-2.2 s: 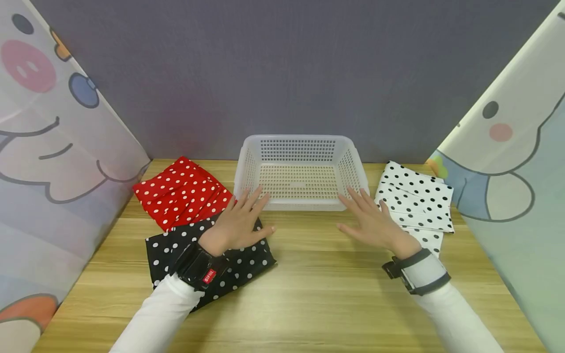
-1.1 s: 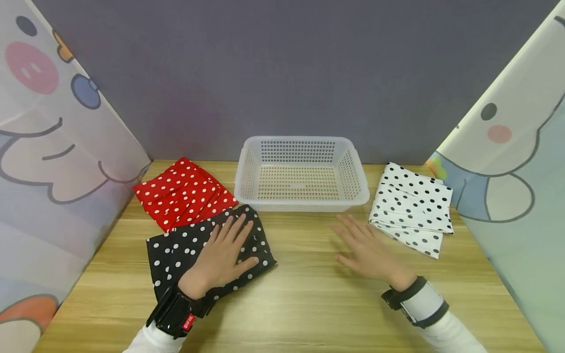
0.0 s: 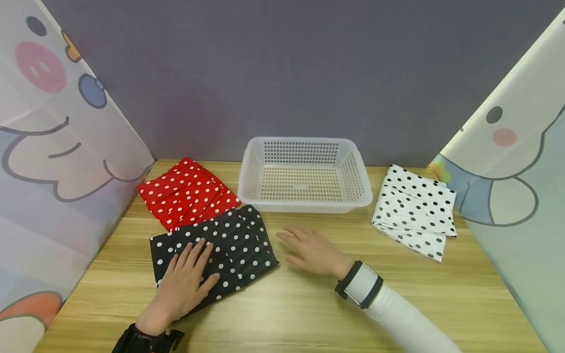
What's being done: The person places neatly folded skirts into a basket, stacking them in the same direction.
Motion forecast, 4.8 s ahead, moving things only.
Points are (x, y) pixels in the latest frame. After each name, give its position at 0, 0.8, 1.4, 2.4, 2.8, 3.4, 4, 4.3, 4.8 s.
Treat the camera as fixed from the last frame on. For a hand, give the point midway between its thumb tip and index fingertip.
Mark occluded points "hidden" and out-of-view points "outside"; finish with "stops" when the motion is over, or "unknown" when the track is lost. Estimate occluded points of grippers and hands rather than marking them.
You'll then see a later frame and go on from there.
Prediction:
black polka-dot skirt: (215, 256) (215, 258) (217, 266) (244, 263) (257, 261) (280, 257) (295, 255) (302, 255) (304, 254)
left hand: (210, 265) (187, 268) (190, 274) (220, 268) (233, 264) (255, 260) (271, 257) (277, 258) (277, 258)
right hand: (280, 249) (253, 263) (255, 274) (280, 268) (289, 259) (312, 258) (328, 257) (335, 255) (337, 254)

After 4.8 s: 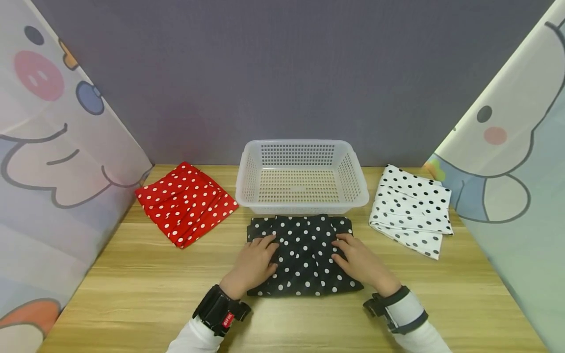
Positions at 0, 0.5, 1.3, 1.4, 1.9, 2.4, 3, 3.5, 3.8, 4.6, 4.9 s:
black polka-dot skirt: (302, 255) (302, 255) (302, 254) (302, 254) (302, 254) (302, 254) (304, 256) (306, 253) (306, 245) (305, 207) (306, 191)
left hand: (275, 260) (263, 251) (255, 255) (255, 255) (256, 257) (256, 253) (255, 256) (255, 257) (255, 249) (255, 208) (254, 189)
right hand: (335, 254) (340, 248) (351, 250) (351, 251) (351, 252) (349, 256) (351, 258) (359, 260) (359, 251) (357, 209) (357, 193)

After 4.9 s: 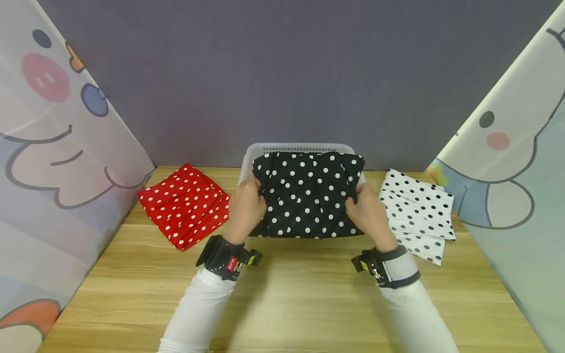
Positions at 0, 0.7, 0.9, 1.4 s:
black polka-dot skirt: (307, 194) (307, 171) stops
left hand: (255, 192) (260, 169) (263, 164) (265, 167)
right hand: (359, 196) (355, 170) (353, 166) (345, 170)

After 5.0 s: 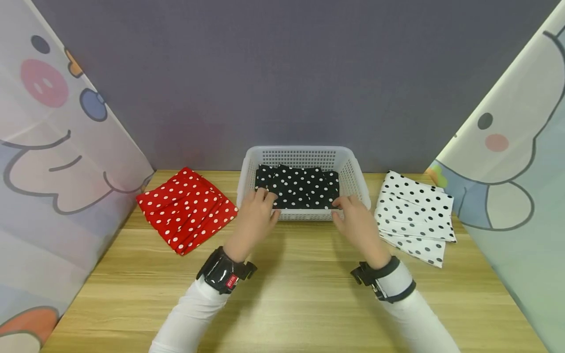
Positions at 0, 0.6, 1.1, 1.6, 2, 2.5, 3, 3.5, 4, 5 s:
red polka-dot skirt: (186, 208) (186, 208) (186, 208) (186, 208) (186, 208) (186, 208) (187, 209) (191, 219) (202, 236) (229, 256)
left hand: (275, 206) (271, 239) (255, 243) (230, 233) (211, 225) (189, 212) (186, 215) (189, 223) (196, 243) (224, 268)
right hand: (336, 211) (337, 241) (327, 252) (321, 261) (313, 264) (306, 268) (302, 271) (297, 270) (289, 270) (268, 271)

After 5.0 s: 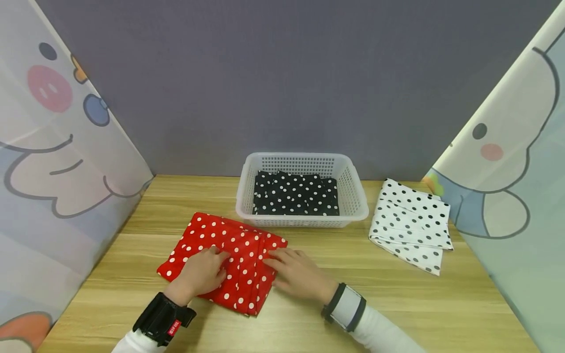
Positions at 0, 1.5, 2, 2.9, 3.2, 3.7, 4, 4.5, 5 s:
red polka-dot skirt: (227, 261) (265, 269) (282, 271) (301, 269) stops
left hand: (222, 273) (236, 276) (253, 284) (274, 285) (276, 284) (271, 275) (268, 271) (260, 267) (259, 270)
right hand: (265, 276) (294, 284) (313, 284) (332, 278) (333, 275) (334, 271) (341, 269) (347, 273) (351, 278)

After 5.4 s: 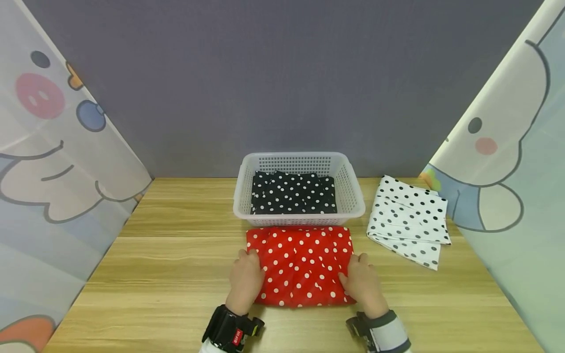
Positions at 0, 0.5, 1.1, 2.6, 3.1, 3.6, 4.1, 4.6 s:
red polka-dot skirt: (300, 266) (300, 265) (300, 269) (303, 227) (302, 208) (301, 195) (300, 183) (299, 178)
left hand: (257, 272) (259, 271) (258, 276) (255, 233) (256, 210) (255, 198) (256, 187) (257, 182)
right hand: (349, 276) (346, 275) (348, 274) (353, 236) (351, 215) (348, 199) (345, 184) (343, 177)

